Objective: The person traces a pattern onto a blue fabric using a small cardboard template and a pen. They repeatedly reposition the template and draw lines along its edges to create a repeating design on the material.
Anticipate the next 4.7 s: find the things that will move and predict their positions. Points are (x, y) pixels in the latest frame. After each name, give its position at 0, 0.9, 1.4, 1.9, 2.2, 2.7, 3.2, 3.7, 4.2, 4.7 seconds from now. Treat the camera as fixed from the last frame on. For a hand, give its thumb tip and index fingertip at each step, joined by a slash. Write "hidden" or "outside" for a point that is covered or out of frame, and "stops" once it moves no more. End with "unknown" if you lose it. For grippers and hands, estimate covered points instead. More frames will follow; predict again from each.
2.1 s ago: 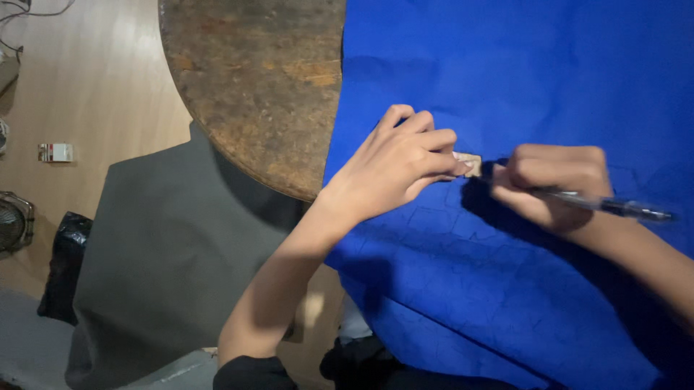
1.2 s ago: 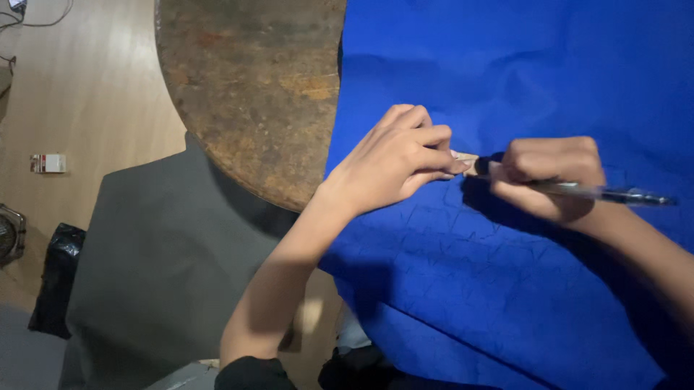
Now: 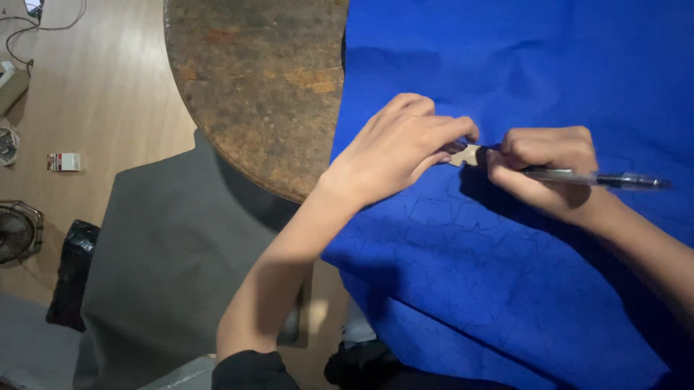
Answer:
clear ballpoint pen: (570, 175) (564, 182) (557, 194) (564, 190) (541, 194) (530, 188) (612, 162) (588, 117) (568, 105) (556, 121)
small cardboard template: (465, 155) (464, 155) (466, 156) (466, 156) (461, 156) (450, 157) (468, 158) (469, 154) (460, 158) (461, 157)
left hand: (451, 156)/(465, 145) (459, 156)/(463, 150) (458, 158)/(457, 153) (451, 150)/(460, 151) (454, 152)/(457, 151) (431, 139)/(443, 153) (433, 149)/(450, 157) (515, 213)/(473, 167) (490, 203)/(479, 162) (528, 228)/(502, 173)
right hand: (485, 155)/(522, 178) (484, 154)/(513, 180) (479, 163)/(520, 187) (485, 161)/(511, 187) (465, 171)/(497, 185) (458, 169)/(482, 185) (544, 125)/(562, 156) (499, 103)/(542, 125) (500, 76)/(524, 101) (465, 111)/(494, 120)

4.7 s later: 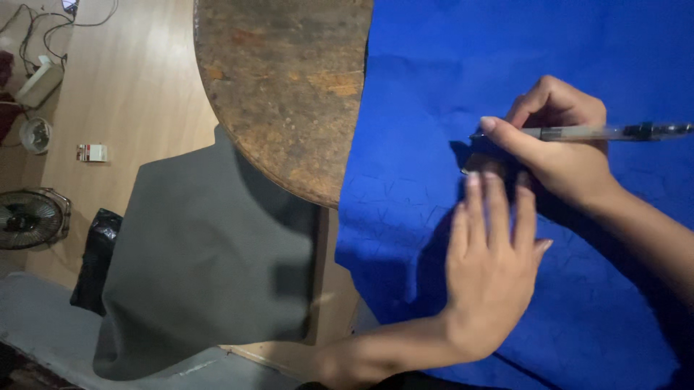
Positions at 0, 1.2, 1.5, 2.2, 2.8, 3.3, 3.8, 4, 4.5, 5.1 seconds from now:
clear ballpoint pen: (583, 133) (564, 174) (561, 175) (637, 99) (640, 97) (631, 100) (619, 103) (615, 104) (608, 104) (607, 104)
small cardboard template: (481, 166) hidden hidden (521, 155) (519, 148) (418, 158) (452, 200) (446, 182) (450, 189) (451, 191)
left hand: (548, 241)/(523, 184) (518, 248)/(499, 208) (520, 249)/(501, 213) outside (591, 225)/(557, 156) (469, 209)/(446, 160) (476, 260)/(452, 198) (479, 240)/(443, 178) (479, 252)/(447, 186) (472, 252)/(446, 187)
right hand: (487, 119)/(517, 129) (479, 147)/(527, 176) (473, 154)/(522, 181) (570, 58)/(608, 89) (585, 53)/(614, 84) (567, 59)/(603, 92) (558, 65)/(593, 98) stops

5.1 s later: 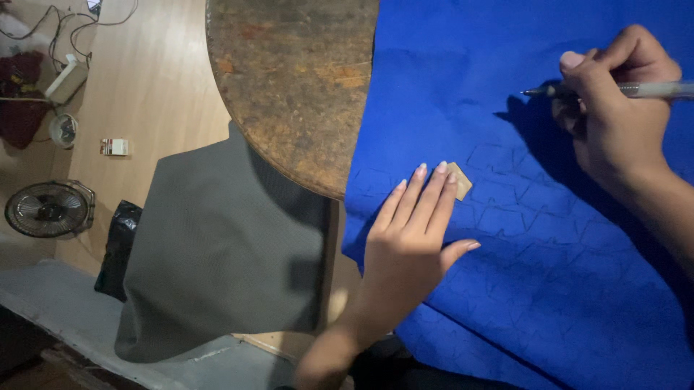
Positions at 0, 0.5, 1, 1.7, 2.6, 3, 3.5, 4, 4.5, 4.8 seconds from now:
clear ballpoint pen: (625, 90) (583, 156) (568, 196) (561, 198) (567, 159) (562, 161) (573, 166) (563, 131) (521, 133) (520, 134)
left hand: (479, 243)/(452, 177) (485, 256)/(457, 187) (456, 254)/(458, 183) (463, 270)/(454, 181) (475, 271)/(458, 180) (479, 271)/(457, 180) (473, 273)/(456, 179) (479, 280)/(461, 184) (488, 274)/(459, 188) (491, 274)/(458, 188)
right hand: (568, 52)/(605, 80) (486, 157)/(539, 174) (476, 174)/(537, 193) (470, 192)/(529, 203) (483, 145)/(532, 169) (477, 142)/(515, 170) (487, 152)/(543, 170) (474, 134)/(510, 157) (449, 140)/(493, 153) (453, 144)/(499, 145)

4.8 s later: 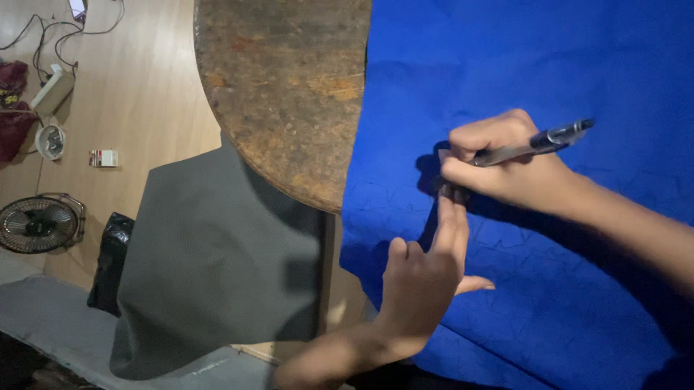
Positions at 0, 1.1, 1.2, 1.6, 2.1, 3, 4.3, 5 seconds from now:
clear ballpoint pen: (515, 151) (497, 180) (503, 188) (598, 196) (537, 215) (535, 217) (528, 227) (523, 222)
left hand: (491, 287)/(455, 203) (493, 288)/(444, 234) (491, 294)/(447, 230) (438, 192)/(453, 187) (438, 195)/(443, 154) (432, 161)/(454, 143) (435, 133)/(446, 136) (429, 159)/(446, 157)
right hand: (448, 160)/(495, 162) (426, 182)/(456, 198) (429, 187)/(456, 201) (522, 164)/(550, 187) (456, 196)/(500, 215) (456, 194)/(498, 217) (448, 212)/(486, 231) (454, 202)/(488, 220)

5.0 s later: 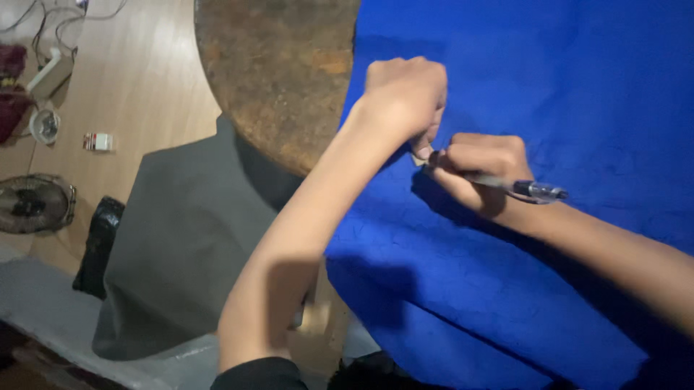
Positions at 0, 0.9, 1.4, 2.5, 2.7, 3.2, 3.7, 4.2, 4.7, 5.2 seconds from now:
clear ballpoint pen: (494, 181) (511, 165) (517, 166) (511, 182) (560, 146) (569, 118) (564, 127) (546, 144) (544, 148) (534, 156)
small cardboard template: (422, 157) (424, 160) (427, 162) (428, 162) (432, 167) (429, 158) (411, 145) (411, 146) (431, 164) (423, 149)
left hand: (413, 129)/(429, 129) (424, 136)/(440, 103) (444, 108)/(452, 105) (411, 146)/(426, 152) (424, 138)/(431, 143) (435, 178)/(427, 144) (408, 163)/(425, 125) (410, 169)/(426, 127) (441, 184)/(416, 158) (435, 189)/(422, 158)
right hand: (432, 163)/(463, 181) (451, 149)/(485, 174) (449, 156)/(487, 176) (441, 178)/(482, 184) (478, 133)/(500, 152) (500, 99)/(538, 122) (500, 99)/(530, 126) (467, 143)/(484, 137) (458, 140)/(506, 157) (449, 147)/(491, 164)

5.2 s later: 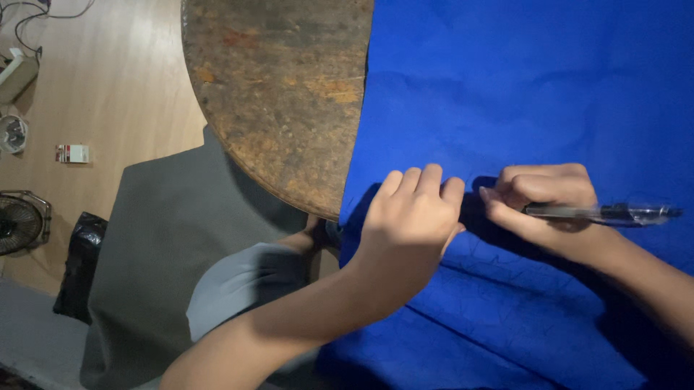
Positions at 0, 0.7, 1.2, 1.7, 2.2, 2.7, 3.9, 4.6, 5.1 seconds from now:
clear ballpoint pen: (575, 212) (655, 123) (640, 99) (621, 121) (614, 124) (591, 172) (601, 119) (532, 137) (527, 147)
small cardboard template: (445, 192) (433, 169) (435, 168) (438, 166) (449, 174) (450, 174) (444, 177) (436, 174) (436, 177)
left hand: (456, 230)/(446, 204) (420, 180)/(424, 160) (430, 185)/(443, 185) (439, 207)/(464, 178) (437, 203)/(453, 181) (438, 209)/(452, 185) (450, 195)/(456, 190) (448, 215)/(457, 182) (451, 215)/(456, 186)
right hand: (477, 194)/(525, 215) (612, 78)/(634, 119) (591, 56)/(591, 98) (554, 88)/(568, 126) (547, 92)/(561, 129) (482, 176)/(515, 179) (506, 117)/(557, 143) (443, 148)/(486, 161) (442, 148)/(484, 163)

